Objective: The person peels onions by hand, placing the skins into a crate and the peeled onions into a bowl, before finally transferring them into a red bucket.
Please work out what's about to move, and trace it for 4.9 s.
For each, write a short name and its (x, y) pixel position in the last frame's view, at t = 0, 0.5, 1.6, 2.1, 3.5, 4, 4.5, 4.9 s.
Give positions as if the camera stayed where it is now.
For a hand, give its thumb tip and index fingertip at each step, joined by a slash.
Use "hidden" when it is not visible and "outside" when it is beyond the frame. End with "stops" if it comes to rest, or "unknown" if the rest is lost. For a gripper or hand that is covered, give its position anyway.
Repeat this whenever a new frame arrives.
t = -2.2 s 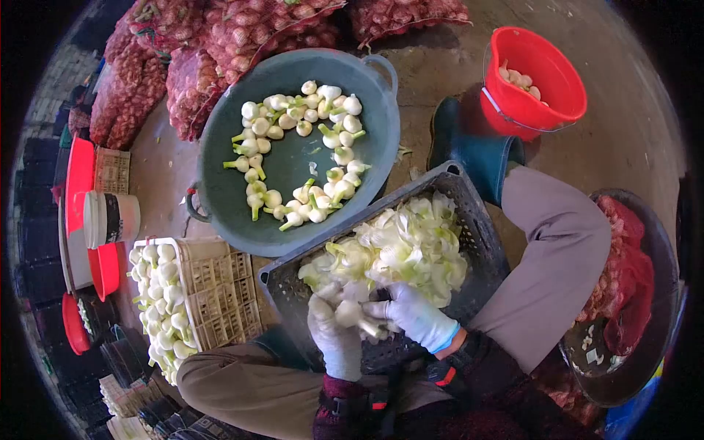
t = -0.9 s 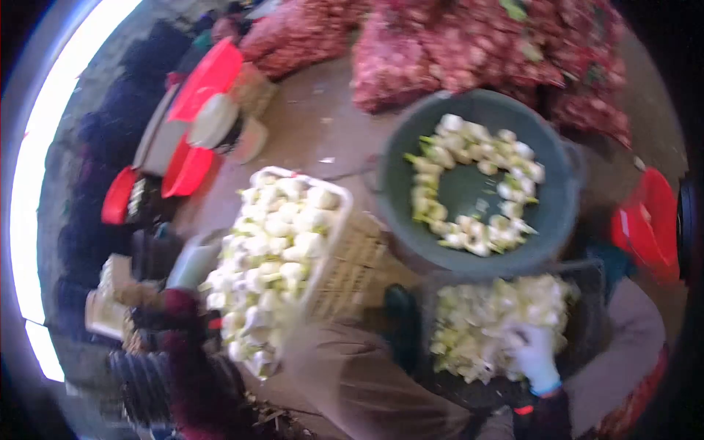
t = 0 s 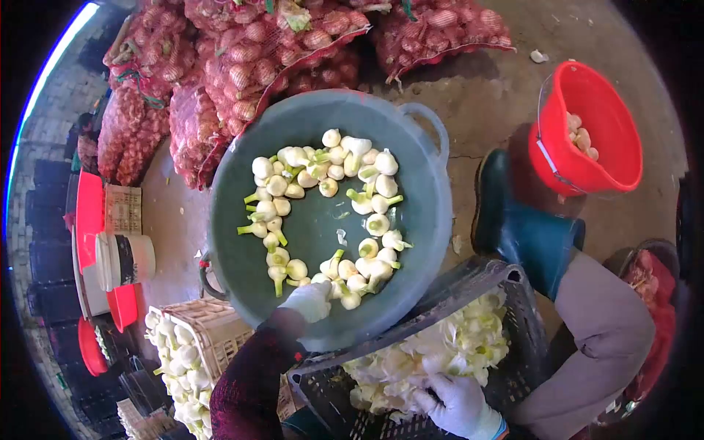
large white onion with green stalk: (320, 286) outside outside (507, 407) hidden hidden hidden hidden
white onion with green stalk: hidden hidden hidden hidden (383, 182) outside outside (399, 439)
left hand: (325, 307)/(325, 292) outside outside/(389, 421) (412, 420)/(408, 395) (395, 200)/(388, 172) outside/(383, 439) (361, 426)/(380, 421) (395, 425)/(395, 422)
right hand: (417, 396)/(425, 392) outside/(407, 439) outside (514, 415)/(509, 409) (451, 397)/(449, 386) (447, 435)/(440, 427) outside/(405, 427) outside/(410, 424)

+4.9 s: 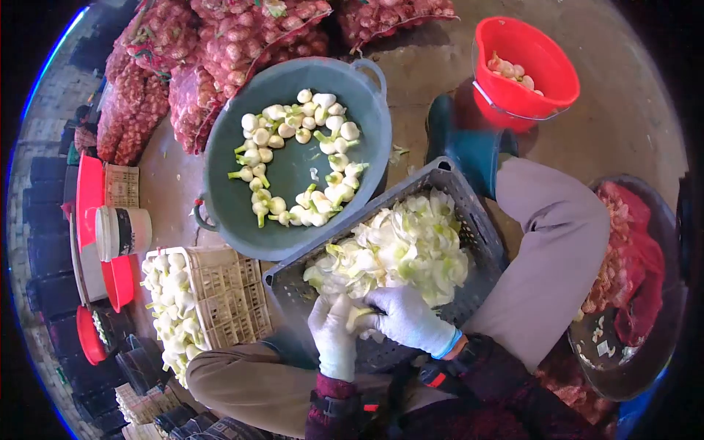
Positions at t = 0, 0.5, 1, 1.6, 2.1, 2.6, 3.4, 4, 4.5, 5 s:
white onion with green stalk: (352, 317) (346, 305) (337, 311) (339, 305) (345, 319) (305, 326) hidden hidden hidden hidden
white onion with slender green stalk: hidden hidden hidden hidden hidden hidden hidden hidden (255, 128) (289, 299)
left hand: (344, 292)/(347, 295) (350, 314)/(350, 290) (324, 316)/(334, 294) (328, 308)/(334, 289) (334, 319)/(328, 295) (274, 332)/(302, 309) (156, 315)/(147, 306) (193, 140)/(200, 128) (262, 134)/(253, 125) (283, 283)/(287, 279)
right hand: (359, 321)/(364, 305) (368, 291)/(370, 300) (367, 322)/(374, 292) (370, 297)/(372, 283) (359, 309)/(364, 310) (411, 276)/(403, 270) (383, 257)/(391, 252) (360, 273)/(359, 272) (375, 241)/(372, 241) (369, 296)/(364, 293)

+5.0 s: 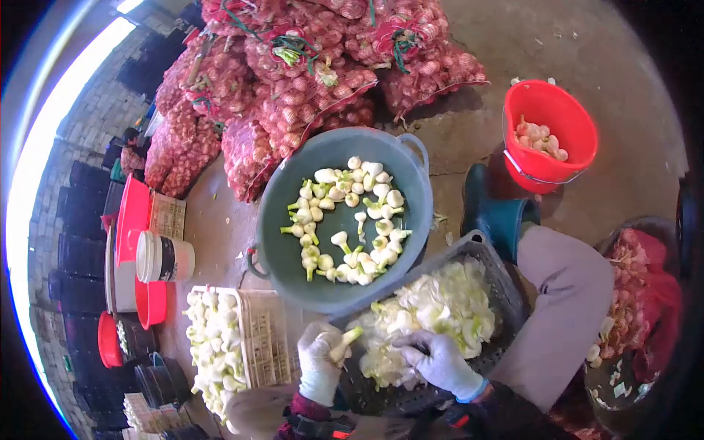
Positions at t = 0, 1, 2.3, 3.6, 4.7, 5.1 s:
white onion with slender green stalk: (336, 349) (361, 373) (386, 365) (371, 341) hidden hidden
left hand: (332, 336)/(335, 332) (338, 352)/(356, 357) (387, 366)/(386, 351) (370, 355)/(377, 343) (205, 420)/(198, 411) (283, 256)/(285, 239)
right hand: (404, 351)/(400, 348) (378, 380)/(376, 366) (390, 353)/(394, 352) (413, 317)/(412, 322) (418, 317)/(419, 304) (390, 332)/(393, 328)

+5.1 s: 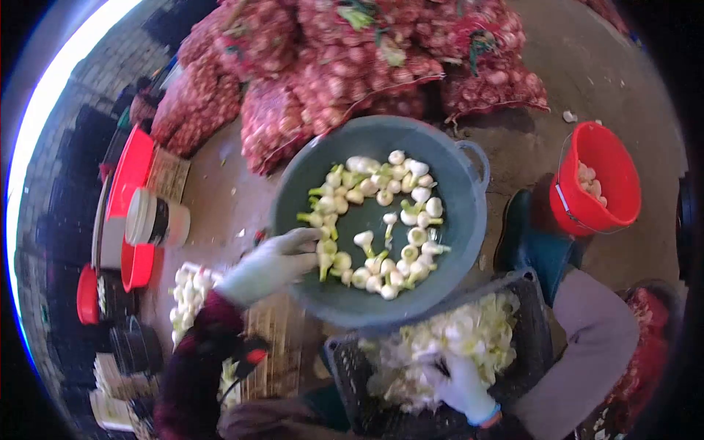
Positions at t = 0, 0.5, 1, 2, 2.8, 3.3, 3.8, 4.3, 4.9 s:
white onion with thick green stalk: (364, 239) (343, 237) (369, 397) (403, 402) (402, 387) (411, 395) (417, 390) (420, 383) (344, 419)
left hand: (315, 264)/(318, 239) (356, 237)/(349, 229) (373, 375)/(372, 380) (367, 385)/(393, 377) (407, 409)/(389, 385) (414, 423)/(405, 392) (420, 413)/(418, 387) (418, 408)/(418, 384) outside/(334, 427)
right hand: (427, 369)/(428, 362) (462, 345)/(457, 337) (437, 423)/(431, 407) (418, 404)/(417, 397) (434, 401)/(452, 380) (461, 358)/(466, 353) (433, 400)/(440, 385) (446, 367)/(445, 369) (474, 358)/(472, 351)

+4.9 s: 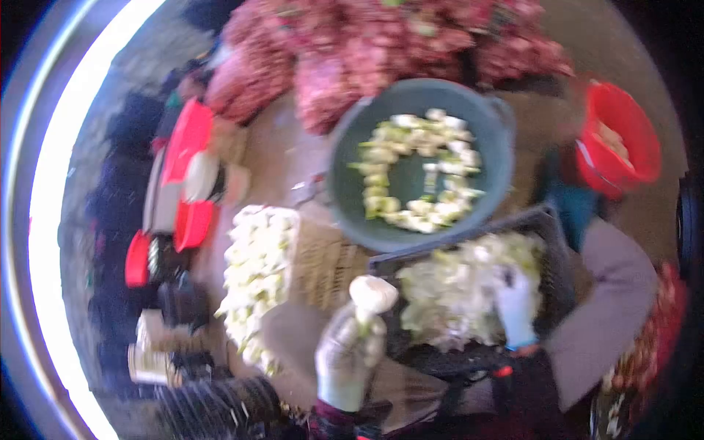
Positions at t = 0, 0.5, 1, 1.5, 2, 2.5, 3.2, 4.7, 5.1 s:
white onion with green stalk: (368, 168) (368, 168) (368, 168) (358, 177) (353, 247) (422, 310) (448, 302) (446, 299) (432, 311)
left hand: (345, 320)/(362, 306) (231, 279)/(232, 271) (354, 161)/(356, 158) (361, 176)/(357, 173) (322, 230)/(346, 224) (406, 300)/(425, 295) (449, 309)/(442, 289) (436, 296)/(441, 282) (403, 301)/(436, 292)
right hand: (495, 276)/(494, 271) (494, 270)/(496, 263) (462, 286)/(460, 277) (466, 268)/(468, 264) (430, 307)/(429, 266) (442, 326)/(440, 299) (456, 301)/(456, 298) (461, 295)/(465, 292) (500, 275)/(502, 278)

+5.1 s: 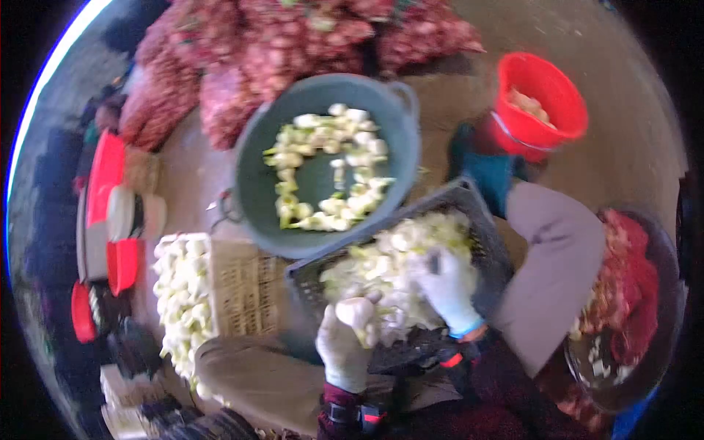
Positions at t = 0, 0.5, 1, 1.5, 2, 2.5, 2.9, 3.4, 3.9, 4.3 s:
white onion with green stalk: (354, 312) (156, 306) hidden hidden hidden hidden hidden hidden hidden hidden
round white onion with green stalk: hidden hidden hidden (268, 174) (136, 201) (342, 317) (355, 311) (357, 301) (352, 294) (360, 294)
left hand: (320, 309)/(354, 293) (160, 304)/(152, 294) (168, 195)/(179, 182) (278, 178)/(270, 169) (141, 191)/(153, 186) (316, 295)/(331, 299) (314, 295)/(345, 290) (348, 303)/(354, 280) (336, 301)/(351, 285) (345, 300)/(356, 288)
right hand: (421, 261)/(425, 264) (415, 248)/(421, 251) (364, 292)/(369, 285) (388, 243)/(391, 247) (374, 291)/(371, 287) (369, 333)/(364, 301) (367, 307)/(371, 301) (382, 277)/(379, 283) (381, 300)/(383, 281) (394, 261)/(396, 262)

